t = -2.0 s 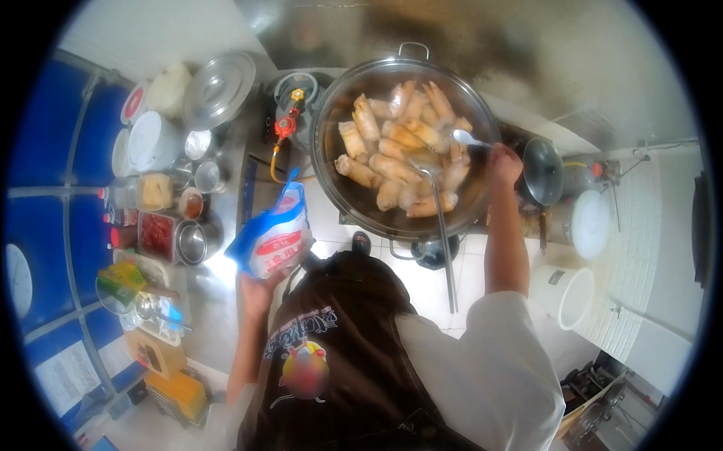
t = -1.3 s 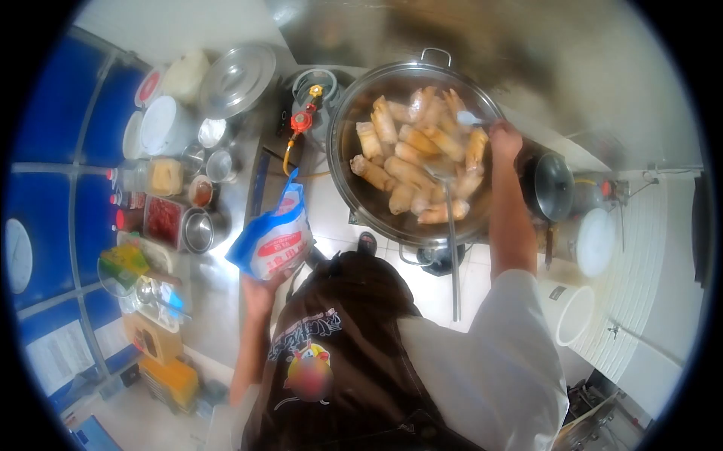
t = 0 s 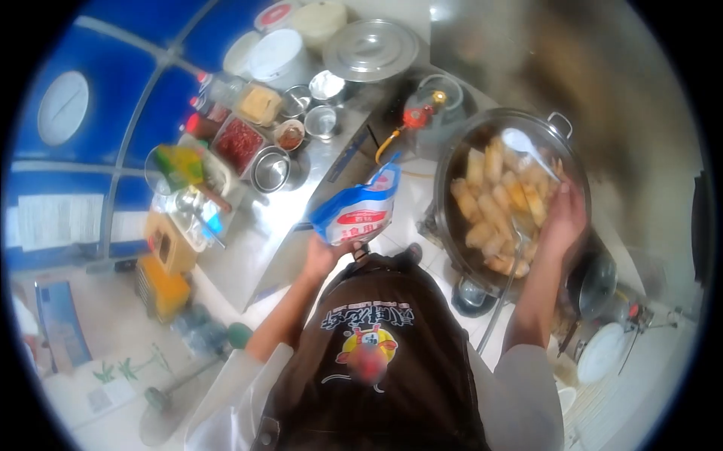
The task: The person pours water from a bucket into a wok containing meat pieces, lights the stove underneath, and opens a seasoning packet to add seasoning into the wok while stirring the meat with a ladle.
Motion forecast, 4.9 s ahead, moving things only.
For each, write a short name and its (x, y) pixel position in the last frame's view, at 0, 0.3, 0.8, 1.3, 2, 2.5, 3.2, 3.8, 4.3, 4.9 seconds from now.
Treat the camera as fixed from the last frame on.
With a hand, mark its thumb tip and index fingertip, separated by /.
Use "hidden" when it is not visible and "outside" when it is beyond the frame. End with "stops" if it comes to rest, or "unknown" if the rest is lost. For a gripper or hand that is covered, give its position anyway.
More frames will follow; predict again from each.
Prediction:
blue and white seasoning packet: (357, 213) (341, 206) (286, 240) (325, 211) (360, 235) (355, 241) (341, 234) (275, 243) (266, 223) (329, 188)
small white spoon: (525, 148) (424, 127) (439, 124) (555, 233) (550, 235) (545, 233) (538, 226) (325, 124) hidden hidden
left hand: (359, 247)/(349, 222) (343, 241)/(334, 220) (294, 262)/(285, 246) (323, 246)/(321, 226) (356, 269)/(354, 245) (353, 275)/(348, 250) (335, 266)/(328, 244) (281, 265)/(271, 252) (270, 244)/(265, 228) (322, 224)/(325, 206)
right hand: (564, 186)/(563, 177) (470, 141)/(467, 134) (474, 146)/(474, 141) (568, 264)/(568, 260) (555, 271)/(558, 263) (544, 269)/(545, 259) (536, 255)/(538, 246) (340, 129)/(340, 125) (349, 195)/(348, 188) (481, 331)/(498, 329)

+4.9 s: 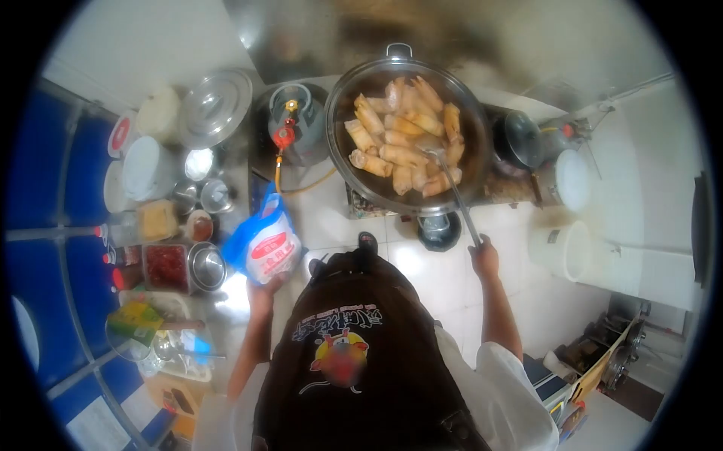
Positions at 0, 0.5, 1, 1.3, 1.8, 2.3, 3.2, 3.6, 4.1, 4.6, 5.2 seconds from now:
blue and white seasoning packet: (263, 245) (300, 252) (304, 266) (297, 267) (281, 284) (273, 290) (271, 283) (268, 284) (272, 285) (274, 291) (283, 279)
long metal ladle: (459, 201) (459, 173) (455, 147) (452, 136) (454, 131) (443, 130) (437, 138) (443, 162) (443, 185) (425, 187) (513, 238)
left hand: (281, 277)/(272, 261) (324, 284)/(305, 266) (330, 297)/(311, 281) (320, 296)/(305, 282) (306, 313)/(286, 298) (296, 318)/(277, 304) (292, 312)/(276, 295) (291, 314)/(273, 298) (291, 315)/(277, 298) (292, 320)/(278, 300) (298, 311)/(284, 290)
right hand: (472, 249)/(483, 237) (485, 224)/(488, 206) (477, 184)/(475, 172) (475, 174)/(473, 163) (486, 157)/(482, 147) (477, 169)/(475, 150) (465, 184)/(465, 172) (470, 201)/(468, 181) (474, 227)/(474, 207) (451, 233)/(453, 215) (553, 275)/(554, 256)

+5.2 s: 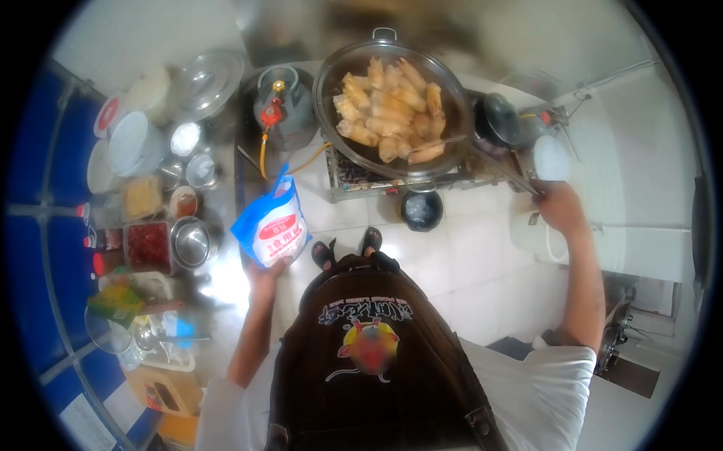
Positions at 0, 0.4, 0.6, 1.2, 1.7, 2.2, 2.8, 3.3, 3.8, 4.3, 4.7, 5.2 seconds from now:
blue and white seasoning packet: (272, 227) (292, 219) (302, 214) (321, 210) (327, 216) (321, 226) (304, 236) (300, 241) (301, 239) (296, 229) stops
long metal ladle: (494, 165) (489, 172) (477, 173) (447, 147) (445, 144) (474, 133) (442, 82) (413, 81) (425, 103) (431, 104) (420, 112) (451, 113)
left hand: (287, 259)/(272, 239) (309, 250)/(296, 233) (322, 246)/(308, 231) (347, 241)/(326, 227) (349, 249)/(330, 234) (342, 258)/(325, 243) (329, 267)/(310, 252) (327, 270)/(308, 260) (328, 267)/(308, 256) (318, 261)/(301, 247) stops
right hand: (538, 196)/(534, 181) (521, 195)/(516, 184) (507, 202)/(503, 188) (470, 182)/(470, 167) (461, 165)/(460, 153) (504, 161)/(500, 149) (464, 107)/(460, 93) (444, 101)/(431, 91) (458, 123)/(447, 111) (456, 133)/(453, 117) (440, 134)/(435, 125) (488, 136)/(478, 123)

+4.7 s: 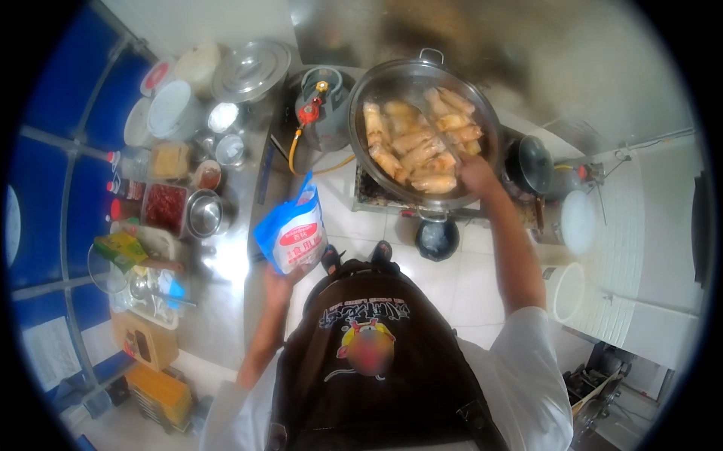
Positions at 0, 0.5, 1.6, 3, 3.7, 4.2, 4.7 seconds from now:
blue and white seasoning packet: (294, 231) (297, 230) (282, 215) hidden (280, 227) stops
long metal ladle: (444, 140) (468, 147) (441, 208) (426, 164) (418, 178) stops
pile of meat pieces: (421, 139) (417, 139) (408, 127) stops
left hand: (306, 268)/(295, 249) (310, 266)/(298, 248) (289, 247)/(284, 230) unknown
right hand: (459, 166)/(457, 156) (502, 177)/(495, 162) (464, 249)/(465, 232) (442, 202)/(446, 186) (449, 228)/(449, 211) (445, 233)/(448, 216) (440, 228)/(444, 208)

